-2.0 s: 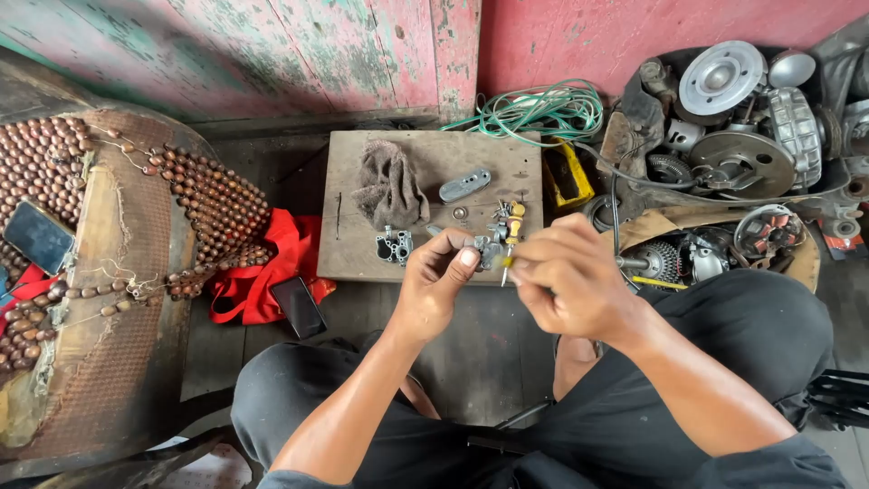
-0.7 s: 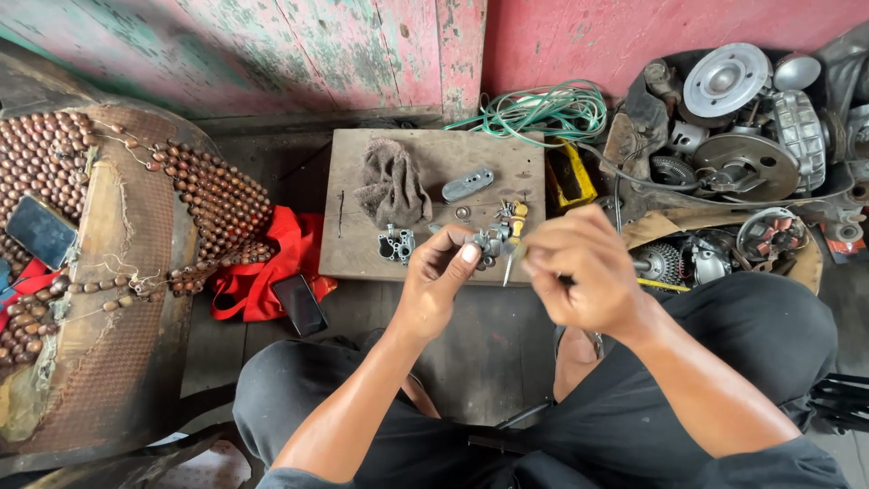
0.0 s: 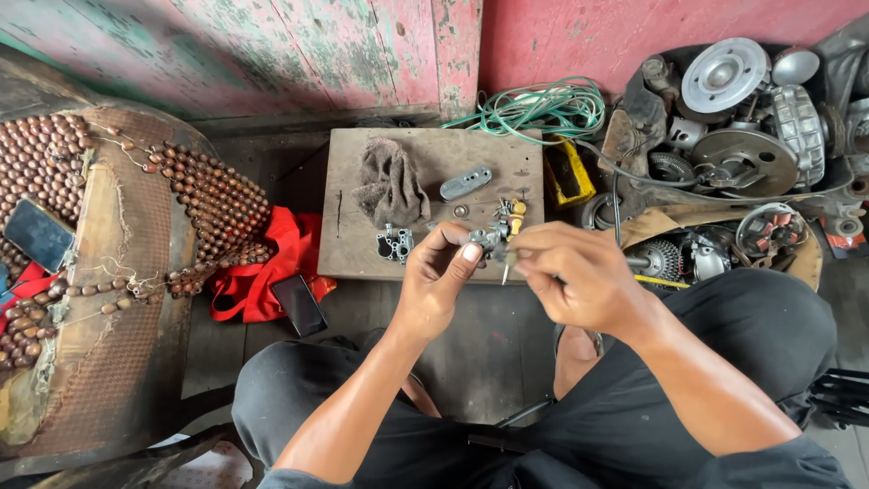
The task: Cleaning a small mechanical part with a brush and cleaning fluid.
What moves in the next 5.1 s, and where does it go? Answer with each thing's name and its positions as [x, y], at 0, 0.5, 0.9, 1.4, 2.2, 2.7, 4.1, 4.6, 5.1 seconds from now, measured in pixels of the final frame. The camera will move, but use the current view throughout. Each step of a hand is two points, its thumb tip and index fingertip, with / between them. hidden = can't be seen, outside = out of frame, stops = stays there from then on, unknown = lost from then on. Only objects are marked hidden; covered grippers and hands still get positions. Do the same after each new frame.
yellow-handled brush: [513, 255] [519, 226] [518, 241] [519, 225] [511, 256] [523, 219] [521, 225] [513, 250] [526, 220]
left hand: [476, 244]/[478, 254] [484, 252]/[482, 220] [479, 245]/[484, 218] [480, 251]/[483, 223] [477, 244]/[480, 222] [478, 248]/[481, 229] [474, 242]/[485, 222] [486, 249]/[485, 213] [481, 249]/[477, 216]
right hand: [519, 257]/[528, 268] [527, 233]/[533, 241] [522, 250]/[531, 258] [527, 235]/[534, 243] [517, 260]/[525, 265] [532, 228]/[536, 233] [528, 234]/[534, 239] [520, 249]/[524, 255] [534, 227]/[538, 225]

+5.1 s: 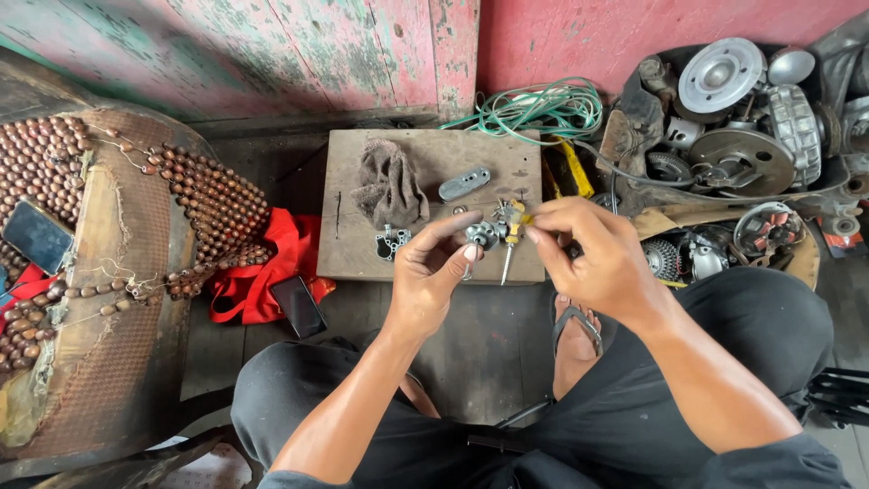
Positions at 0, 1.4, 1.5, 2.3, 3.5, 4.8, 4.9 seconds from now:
yellow-handled brush: [523, 219] [518, 234] [517, 234] [514, 234] [508, 235] [514, 228] [515, 226]
left hand: [478, 248]/[475, 215] [489, 253]/[472, 216] [488, 254]/[469, 219] [485, 248]/[461, 217] [478, 244]/[447, 214] [484, 248]/[455, 215] [484, 248]/[455, 215]
right hand: [531, 225]/[535, 223] [523, 241]/[526, 244] [526, 241]/[531, 244] [525, 243]/[528, 247] [520, 247]/[522, 257] [531, 227]/[523, 229] [530, 229]/[522, 231]

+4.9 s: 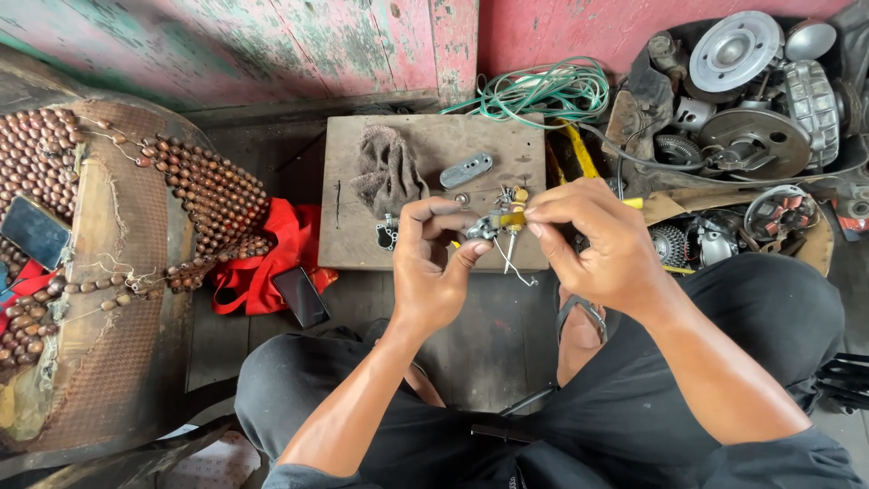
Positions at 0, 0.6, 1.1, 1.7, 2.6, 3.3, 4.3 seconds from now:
small metal carburetor part with wire linkage: [482, 228] [484, 231] [486, 234] [484, 228] [493, 245] [503, 254] [500, 249]
left hand: [484, 242]/[454, 208] [486, 241]/[454, 211] [488, 245]/[456, 215] [478, 241]/[452, 215] [482, 248]/[463, 227] [494, 260]/[468, 234] [485, 251]/[461, 239]
right hand: [532, 221]/[524, 224] [530, 229]/[530, 235] [531, 229]/[532, 231] [543, 218]/[545, 219] [549, 222]/[549, 240] [546, 219]/[553, 231] [534, 225]/[543, 230]

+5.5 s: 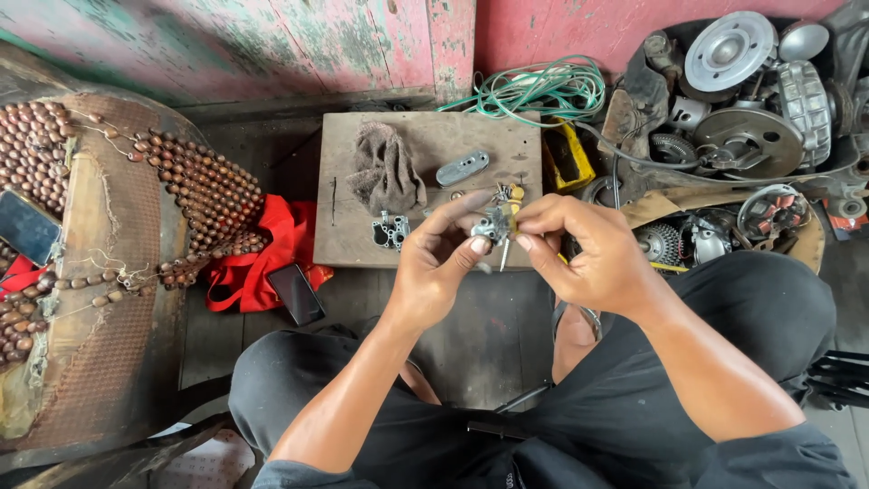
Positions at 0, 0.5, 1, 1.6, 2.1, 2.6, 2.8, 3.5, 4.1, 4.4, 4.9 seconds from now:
small metal carburetor part with wire linkage: [489, 228] [469, 215] [484, 218] [483, 217] [481, 218] [486, 220] [488, 222] [489, 231] [492, 234] [496, 236] [485, 230]
yellow-handled brush: [511, 219] [514, 219] [511, 221] [516, 223] [518, 212] [526, 197] [517, 199] [512, 223] [520, 213] [526, 212] [519, 207]
left hand: [485, 237]/[484, 195] [465, 228]/[464, 193] [483, 236]/[476, 206] [483, 235]/[474, 209] [482, 235]/[469, 210] [483, 238]/[472, 211] [484, 240]/[472, 214] [491, 247]/[452, 216] [492, 249]/[451, 224] [495, 252]/[454, 225] [484, 245]/[443, 217]
right hand: [521, 235]/[526, 231] [527, 230]/[526, 226] [519, 227]/[528, 232] [526, 232]/[538, 238] [532, 222]/[543, 235] [540, 206]/[546, 222] [528, 217]/[539, 236] [531, 221]/[540, 238] [535, 207]/[546, 231] [540, 202]/[555, 227] [535, 202]/[544, 219]

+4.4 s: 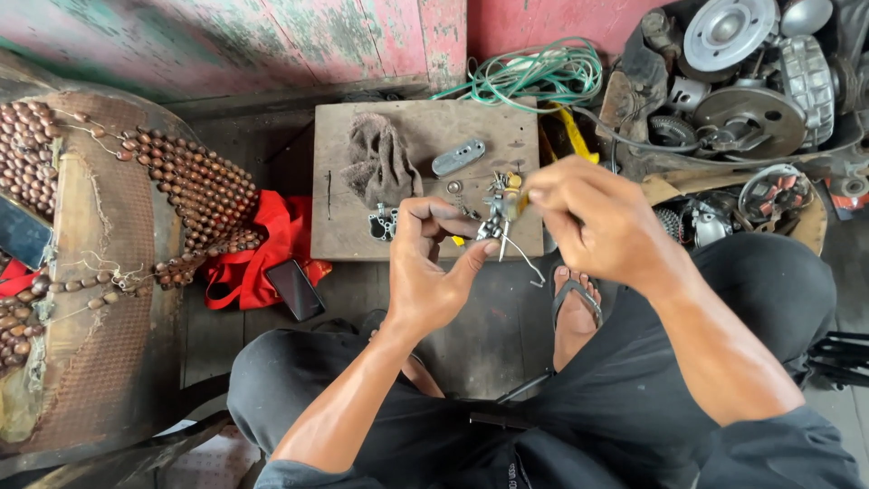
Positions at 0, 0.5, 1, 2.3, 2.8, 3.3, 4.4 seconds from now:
small metal carburetor part with wire linkage: [492, 228] [480, 222] [480, 223] [480, 223] [469, 222] [465, 218] [458, 218]
yellow-handled brush: [521, 202] [514, 198] [515, 201] [512, 233] [508, 246] [507, 250] [501, 254]
left hand: [491, 245]/[448, 218] [480, 237]/[437, 210] [481, 239]/[438, 214] [476, 234]/[439, 220] [467, 229]/[430, 217] [459, 225]/[419, 214] [454, 222]/[413, 213]
right hand: [535, 192]/[551, 217] [531, 192]/[540, 209] [531, 197]/[545, 213] [527, 219]/[547, 246] [522, 231]/[550, 257] [522, 228]/[543, 260] [517, 234]/[536, 263]

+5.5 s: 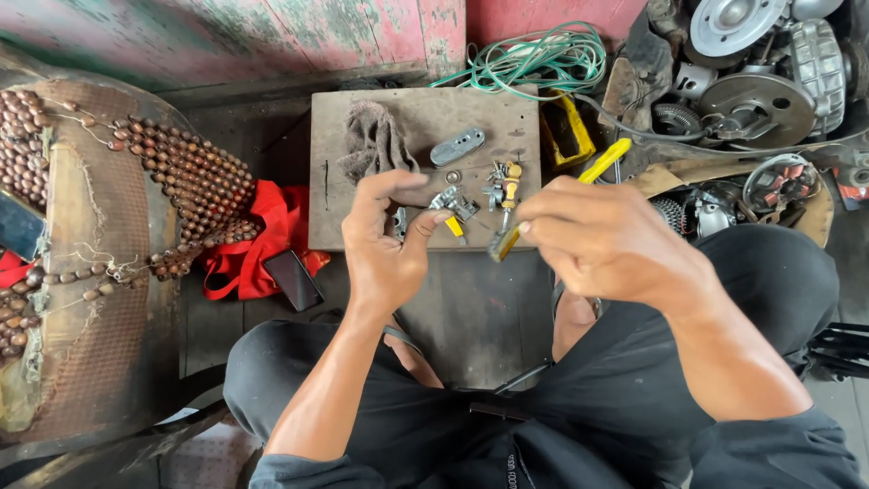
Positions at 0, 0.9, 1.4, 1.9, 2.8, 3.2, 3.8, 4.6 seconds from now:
small metal carburetor part with wire linkage: [445, 201] [439, 201] [451, 212] [488, 237] [514, 252] [504, 236] [508, 242] [509, 233]
yellow-handled brush: [509, 238] [564, 156] [540, 189] [533, 189] [516, 187] stops
left hand: [445, 208]/[415, 182] [455, 205]/[448, 186] [473, 212]/[473, 195] [480, 218]/[496, 209] [503, 257]/[526, 251] [490, 236]/[518, 231] [488, 233]/[519, 238] [489, 222]/[522, 232]
right hand: [538, 220]/[557, 253] [568, 179]/[578, 166] [528, 217]/[547, 194] [529, 207]/[550, 192] [523, 199]/[538, 191] [522, 209]/[535, 193] [519, 211]/[527, 196] [520, 211]/[529, 197]

